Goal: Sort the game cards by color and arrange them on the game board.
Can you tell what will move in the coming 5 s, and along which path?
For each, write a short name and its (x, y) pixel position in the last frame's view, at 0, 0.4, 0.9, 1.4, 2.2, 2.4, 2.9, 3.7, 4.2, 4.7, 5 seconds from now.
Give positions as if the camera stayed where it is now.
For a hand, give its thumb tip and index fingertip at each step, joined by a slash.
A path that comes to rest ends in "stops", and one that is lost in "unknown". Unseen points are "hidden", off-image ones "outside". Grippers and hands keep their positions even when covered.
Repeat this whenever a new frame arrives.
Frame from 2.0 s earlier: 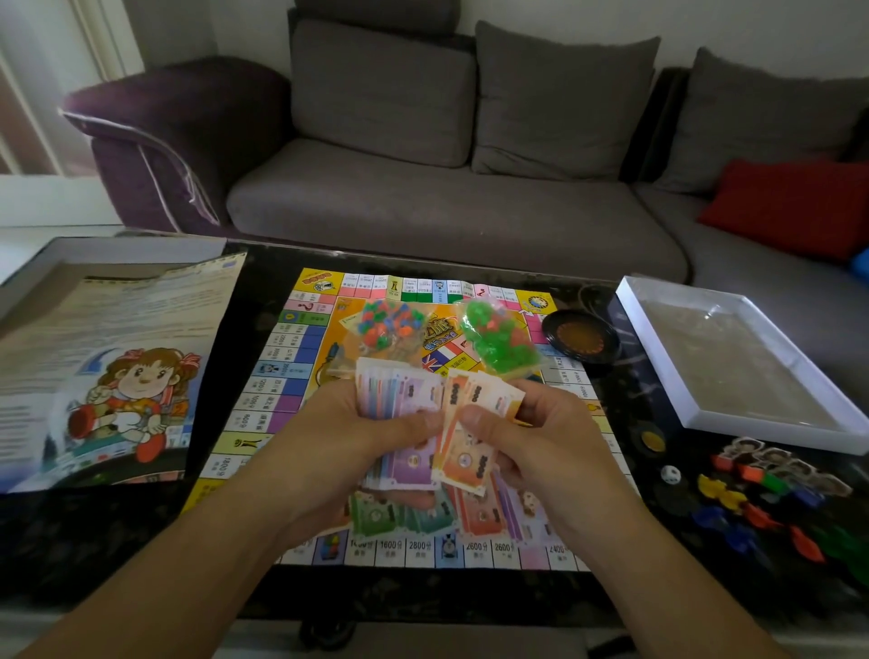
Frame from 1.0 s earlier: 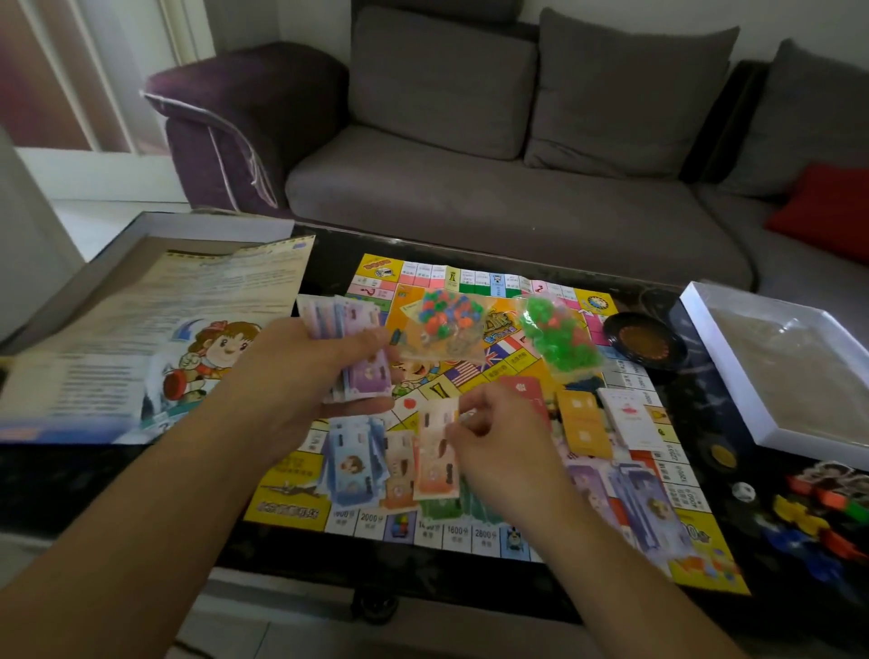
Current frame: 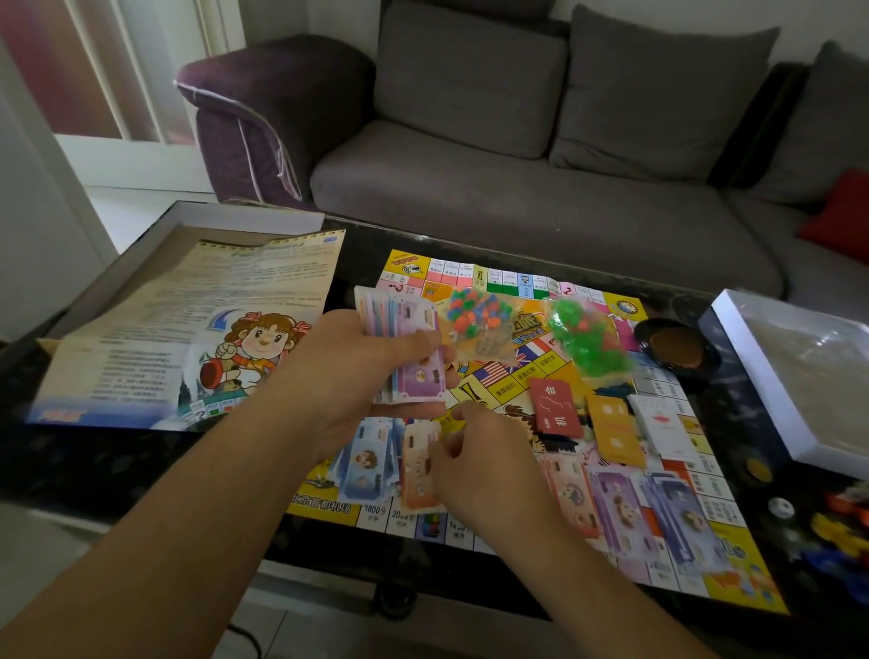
stack of multicolored play money: (401, 342) (465, 374) (502, 393) (506, 392) (495, 383) (425, 340) (404, 322) (520, 386) (534, 403) (578, 429) (574, 431)
purple play bill: (422, 351) (495, 379) (601, 399) (629, 508) (626, 517) stops
light blue play bill: hidden hidden (536, 404) (545, 404) (612, 441) (513, 451) (367, 452) hidden hidden (391, 440) (391, 440)
indigo play bill: hidden hidden hidden hidden (538, 389) (464, 342) (442, 319) (609, 408) (738, 470) (685, 513) hidden
purple play bill: hidden hidden hidden hidden hidden hidden hidden hidden (618, 419) (670, 445) (684, 461)
left hand: (438, 334)/(430, 324) (488, 382)/(502, 359) (534, 397)/(538, 373) (540, 400)/(541, 379) (535, 383)/(529, 369) (458, 330)/(456, 322) (440, 319)/(435, 303) (568, 401)/(565, 369) (575, 411)/(573, 391) (611, 437)/(612, 418) (619, 452)/(631, 433)
right hand: (442, 438)/(444, 425) (532, 363)/(511, 384) (609, 381)/(616, 401) (625, 494)/(645, 504) (605, 418)/(612, 435) (499, 425)/(518, 404) (395, 423)/(397, 375) (578, 387)/(566, 383) (706, 453)/(736, 474) (665, 466)/(688, 459) (623, 436)/(620, 446)

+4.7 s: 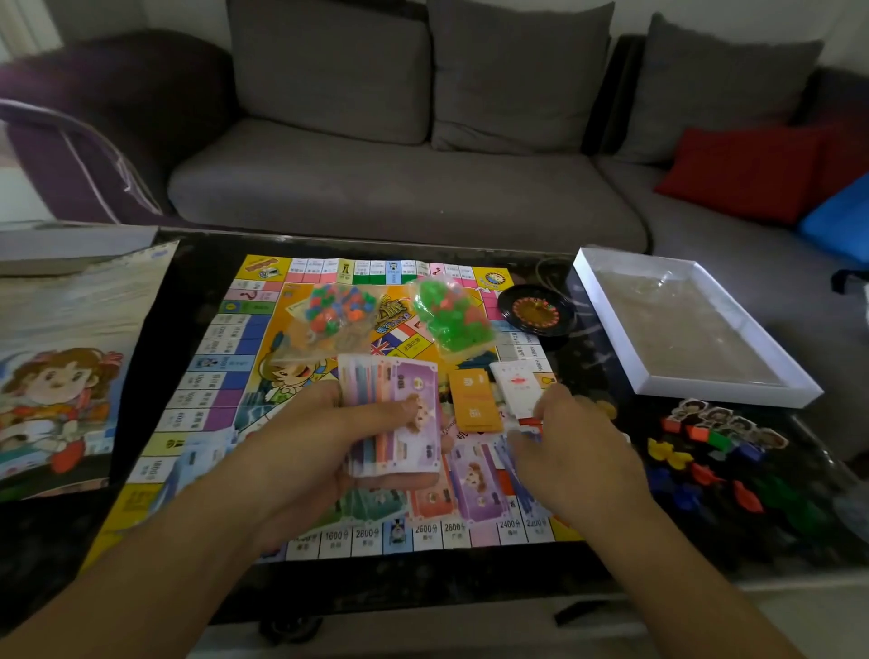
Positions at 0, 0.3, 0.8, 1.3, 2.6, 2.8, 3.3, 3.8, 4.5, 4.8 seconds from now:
stack of multicolored play money: (390, 412) (378, 415) (335, 396) (356, 413) (346, 413) (346, 406) (345, 408) (320, 387) (291, 379) (308, 378)
indigo play bill: (516, 469) hidden hidden hidden hidden hidden hidden (535, 468) stops
purple play bill: (415, 416) (428, 430) (469, 477) (472, 487) stops
red play bill: hidden hidden (367, 399) (413, 425) (428, 487) stops
teal play bills: hidden hidden hidden hidden (383, 424) (394, 421) (399, 421) (456, 377) (357, 469) (355, 487)
green play bill: hidden hidden hidden hidden hidden hidden hidden (336, 393) (311, 378) (333, 382)
left hand: (417, 414)/(427, 393) (422, 428)/(435, 405) (364, 398)/(378, 376) (403, 420)/(414, 397) (388, 416)/(403, 393) (384, 415)/(400, 386) (392, 419)/(400, 388) (356, 394)/(361, 375) (331, 369)/(335, 355) (334, 381)/(345, 355)
right hand: (504, 427)/(526, 416) (433, 409)/(430, 421) (474, 462)/(493, 470) (421, 402)/(421, 421) (414, 394)/(430, 417) (420, 394)/(436, 413) (409, 400)/(398, 394) (464, 365)/(474, 360) (354, 461)/(381, 425) (374, 425)/(388, 420)

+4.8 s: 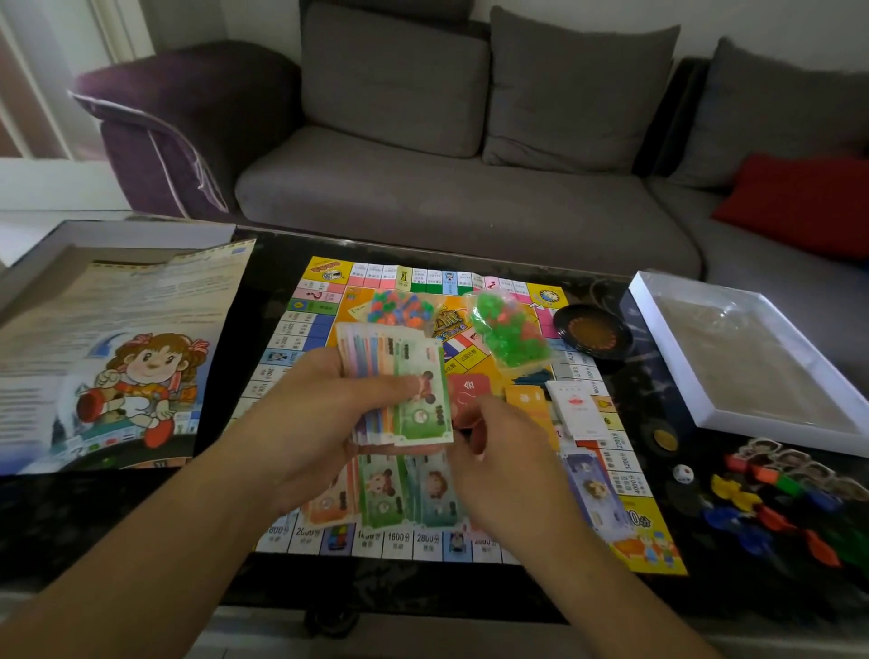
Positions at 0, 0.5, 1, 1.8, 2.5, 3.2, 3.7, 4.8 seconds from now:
stack of multicolored play money: (394, 382) (379, 383) (342, 368) (295, 340) (318, 354) (270, 337) (292, 321) (479, 430)
green play bill: (422, 389) (472, 410) (383, 478) (388, 501) stops
orange play bill: hidden (401, 388) (366, 370) (395, 438) (326, 477) (326, 477) (326, 477) hidden
light blue play bill: hidden hidden hidden (321, 345) (346, 360) (360, 447) (263, 469) (263, 469)
indigo play bills: hidden hidden hidden hidden hidden (282, 340) (306, 325) (555, 445)
left hand: (419, 387)/(427, 362) (418, 391)/(422, 382) (381, 366)/(381, 352) (331, 333)/(321, 321) (356, 348)/(348, 332) (294, 327)/(286, 312) (326, 319)/(318, 304) (507, 429)/(514, 432)
right hand: (443, 433)/(455, 429) (474, 396)/(486, 421) (393, 450)/(422, 473) (410, 408)/(411, 427) (362, 417)/(359, 421) (370, 419)/(376, 425) (335, 399)/(331, 402) (566, 419)/(589, 450)

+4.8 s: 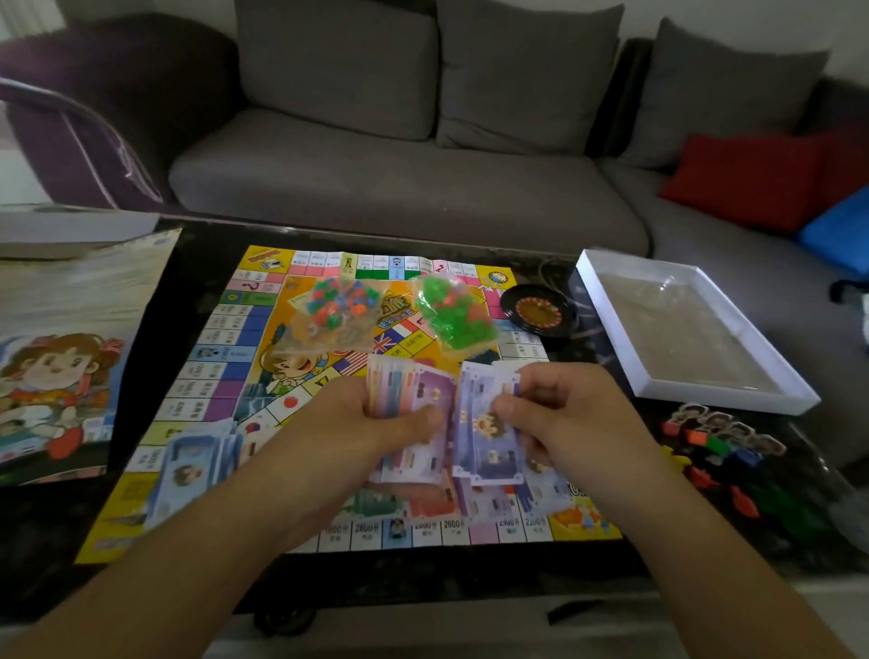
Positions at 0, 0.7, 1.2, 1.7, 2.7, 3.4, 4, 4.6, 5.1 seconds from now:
stack of multicolored play money: (409, 414) (387, 401) (392, 405) (388, 415) (347, 396) (376, 408) (377, 402) (374, 405) (386, 412)
indigo play bills: (489, 424) (557, 407) (542, 473) stops
purple play bill: (428, 425) (416, 415) (423, 415) (477, 420) (479, 493) stops
red play bill: hidden hidden hidden (404, 424) (461, 430) (439, 492) stops
gray play bills: hidden hidden hidden hidden (363, 400) (414, 429) (447, 422) (596, 438) (589, 469)
left hand: (437, 412)/(445, 414) (427, 412)/(427, 399) (417, 411)/(430, 387) (425, 419)/(433, 412) (380, 394)/(390, 384) (418, 419)/(429, 402) (408, 407)/(422, 390) (404, 411)/(412, 396) (414, 420)/(423, 403)
right hand: (499, 398)/(521, 427) (556, 382)/(563, 403) (539, 448)/(554, 447) (484, 412)/(490, 429) (477, 411)/(482, 433) (431, 398)/(436, 419) (449, 399)/(436, 386) (571, 428)/(583, 420) (565, 461)/(591, 442)

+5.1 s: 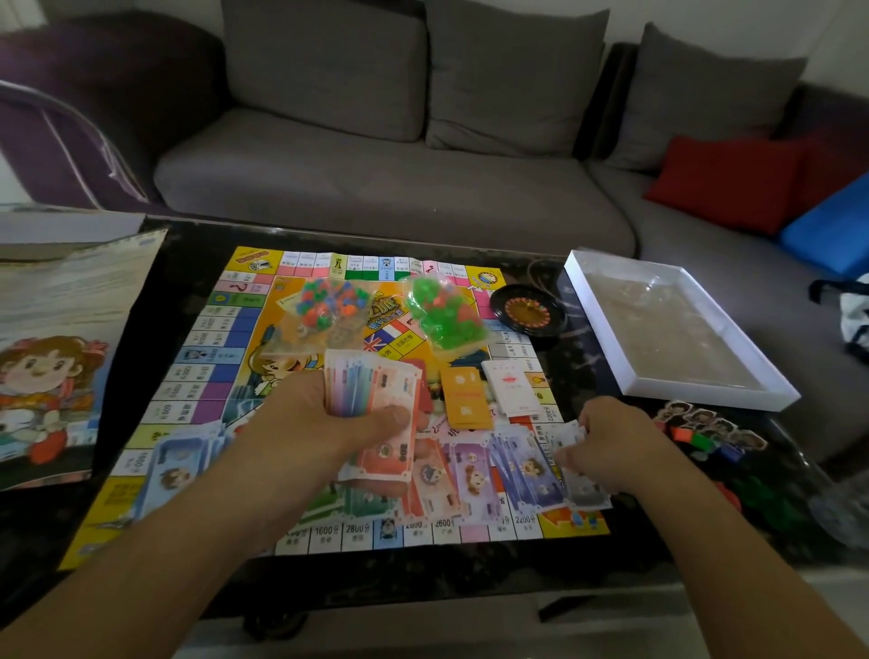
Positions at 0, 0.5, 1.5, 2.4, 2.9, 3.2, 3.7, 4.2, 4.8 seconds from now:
stack of multicolored play money: (373, 412) (379, 418) (364, 409) (322, 380) (294, 363) (305, 372) (271, 377) (327, 395) (252, 354)
red play bill: (390, 423) (417, 440) (431, 483) stops
teal play bill: hidden hidden (396, 420) (514, 403) (369, 471) (359, 474) hidden hidden hidden
teal play bill: hidden hidden hidden (339, 383) (315, 364) (325, 376) (358, 462) (355, 475) (355, 475)
green play bill: hidden hidden hidden hidden hidden hidden (285, 380) (372, 407) (315, 467)
left hand: (402, 420)/(410, 402) (422, 441)/(430, 413) (404, 424)/(411, 400) (357, 378)/(356, 360) (329, 360)/(332, 342) (343, 378)/(348, 355) (301, 370)/(307, 354) (363, 394)/(373, 379) (282, 352)/(281, 330)
right hand: (552, 459)/(578, 439) (424, 409)/(427, 420) (415, 389)/(429, 423) (526, 387)/(534, 389) (372, 448)/(386, 432) (388, 383)/(391, 402) (368, 445)/(385, 469) (387, 381)/(405, 412) (328, 438)/(332, 437)

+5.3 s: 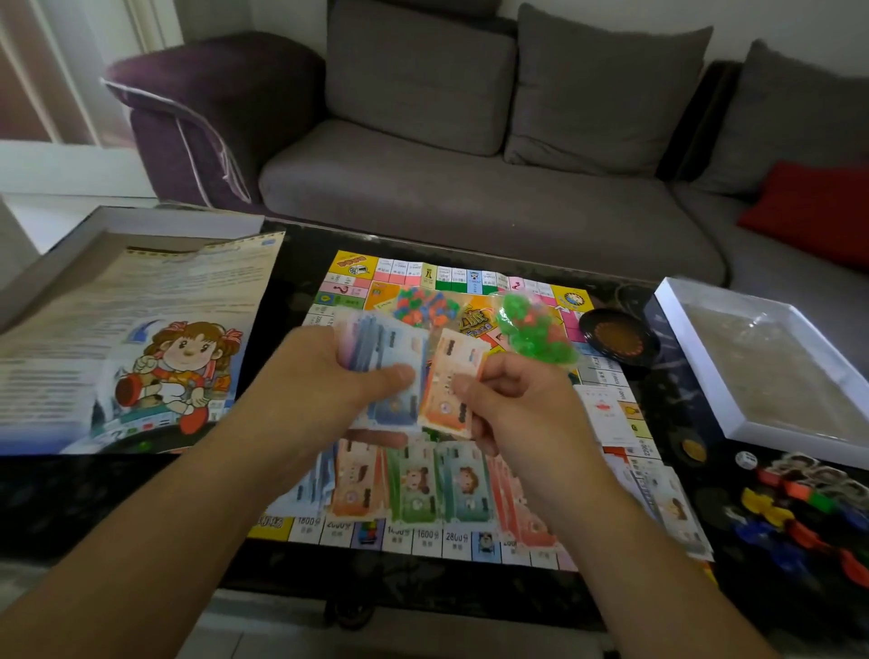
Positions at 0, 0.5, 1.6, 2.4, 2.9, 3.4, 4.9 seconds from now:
stack of multicolored play money: (380, 367) (331, 343) (415, 381) (411, 383) (407, 383) (402, 391) (397, 385)
orange play bill: (454, 383) (353, 471) (358, 490) stops
light blue play bills: (398, 374) (355, 350) (488, 395) (486, 393) (486, 393) (465, 399) hidden
purple play bill: hidden hidden hidden hidden hidden (411, 395) (443, 398)
left hand: (408, 370)/(403, 360) (373, 345)/(358, 326) (447, 382)/(465, 364) (458, 388)/(469, 372) (445, 374)/(460, 367) (446, 394)/(458, 380) (445, 403)/(462, 382)
right hand: (459, 383)/(465, 395) (368, 437)/(385, 409) (481, 373)/(473, 363) (480, 377)/(467, 374) (483, 373)/(470, 367) (458, 379)/(452, 364) (443, 374)/(464, 391)

